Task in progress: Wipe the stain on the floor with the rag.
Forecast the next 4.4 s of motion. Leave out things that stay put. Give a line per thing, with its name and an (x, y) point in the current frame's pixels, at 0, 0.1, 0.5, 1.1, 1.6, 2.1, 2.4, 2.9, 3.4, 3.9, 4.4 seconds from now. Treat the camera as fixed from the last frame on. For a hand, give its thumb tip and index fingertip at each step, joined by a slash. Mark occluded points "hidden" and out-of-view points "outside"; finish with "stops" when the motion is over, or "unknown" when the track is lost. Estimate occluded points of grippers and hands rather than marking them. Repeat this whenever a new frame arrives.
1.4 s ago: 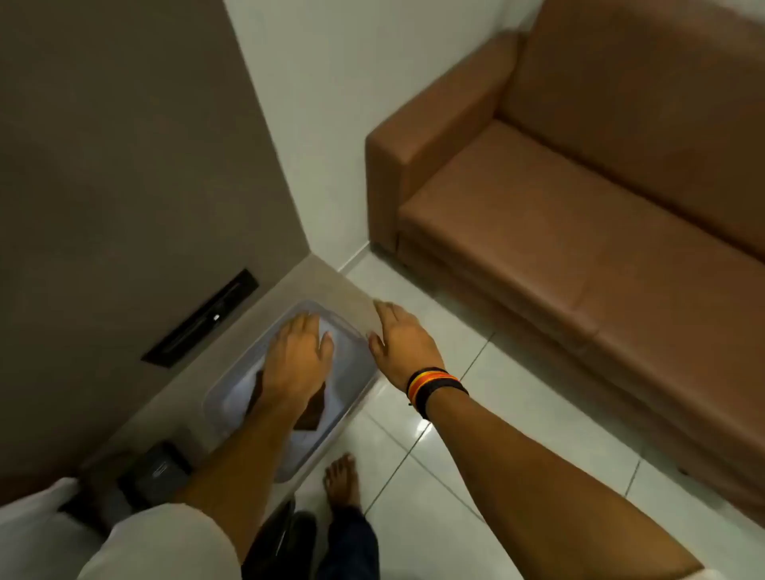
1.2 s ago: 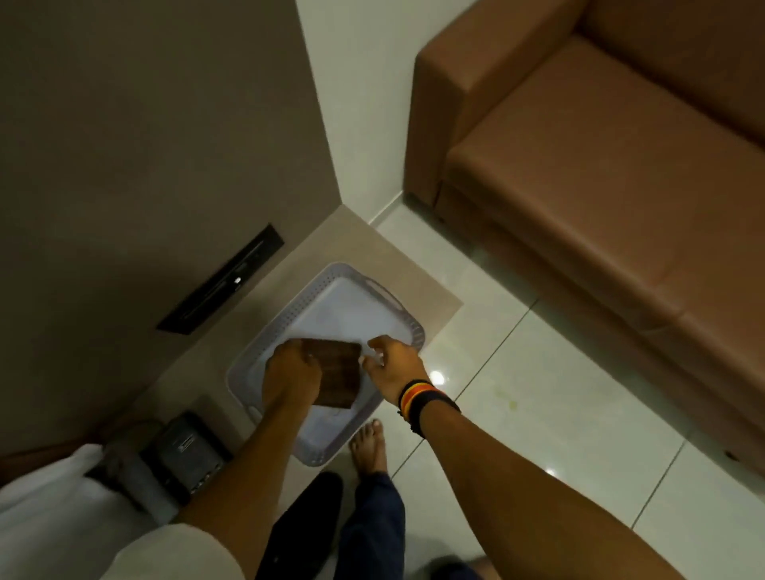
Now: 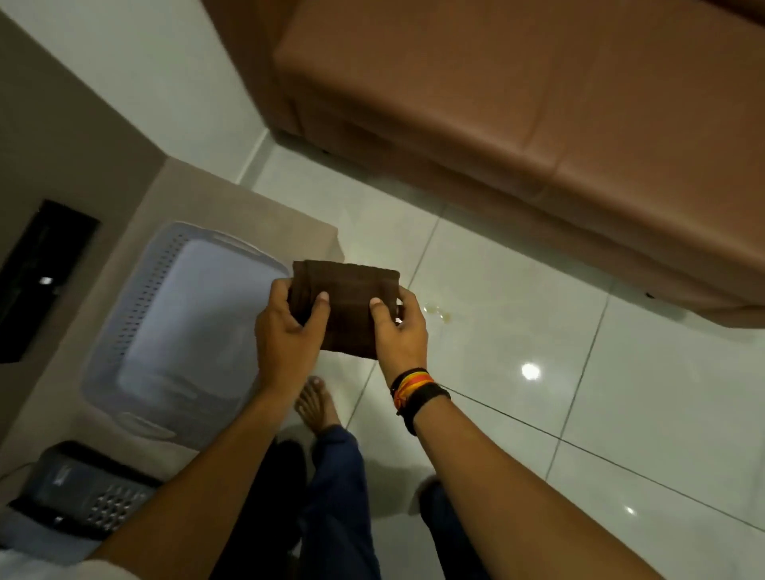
folded dark brown rag: (344, 307) (409, 327) (459, 351) (447, 338) (471, 327) (459, 322) (436, 311) (436, 314) (435, 325) (456, 291) (437, 330)
left hand: (323, 291)/(310, 285) (387, 310)/(372, 302) (450, 357)/(437, 351) (421, 331)/(406, 297) (414, 350)/(395, 292) (414, 349)/(395, 293) (415, 348)/(395, 292) (409, 349)/(395, 289) stops
right hand: (377, 300)/(382, 285) (430, 331)/(439, 305) (482, 349)/(484, 336) (444, 326)/(471, 326) (458, 323)/(464, 301) (446, 318)/(453, 296) (421, 308)/(426, 286) (420, 312)/(425, 290) (419, 324)/(426, 303) (444, 283)/(457, 266) (419, 327)/(430, 307)

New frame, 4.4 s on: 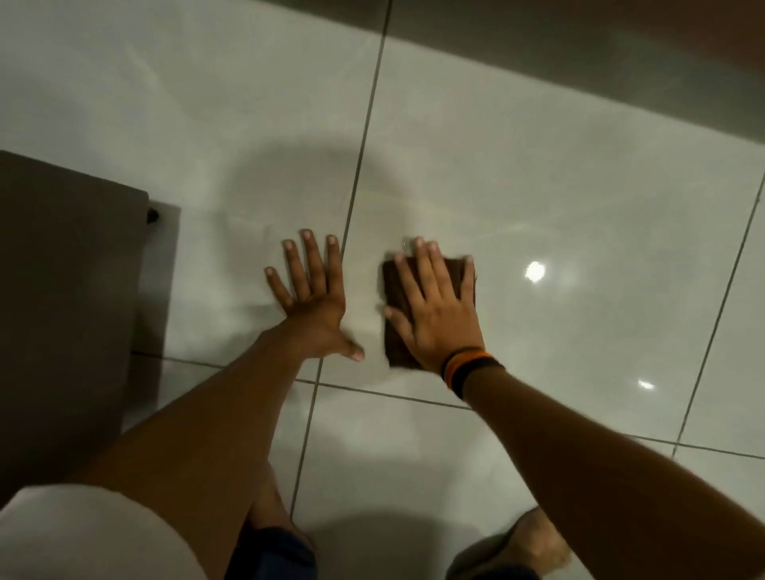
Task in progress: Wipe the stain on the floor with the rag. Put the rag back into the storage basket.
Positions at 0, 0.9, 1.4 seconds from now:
folded dark brown rag: (428, 311) (529, 452) hidden
left hand: (369, 360)/(324, 242) (433, 372)/(410, 373) unknown
right hand: (390, 306)/(406, 257) (513, 449)/(526, 417) unknown

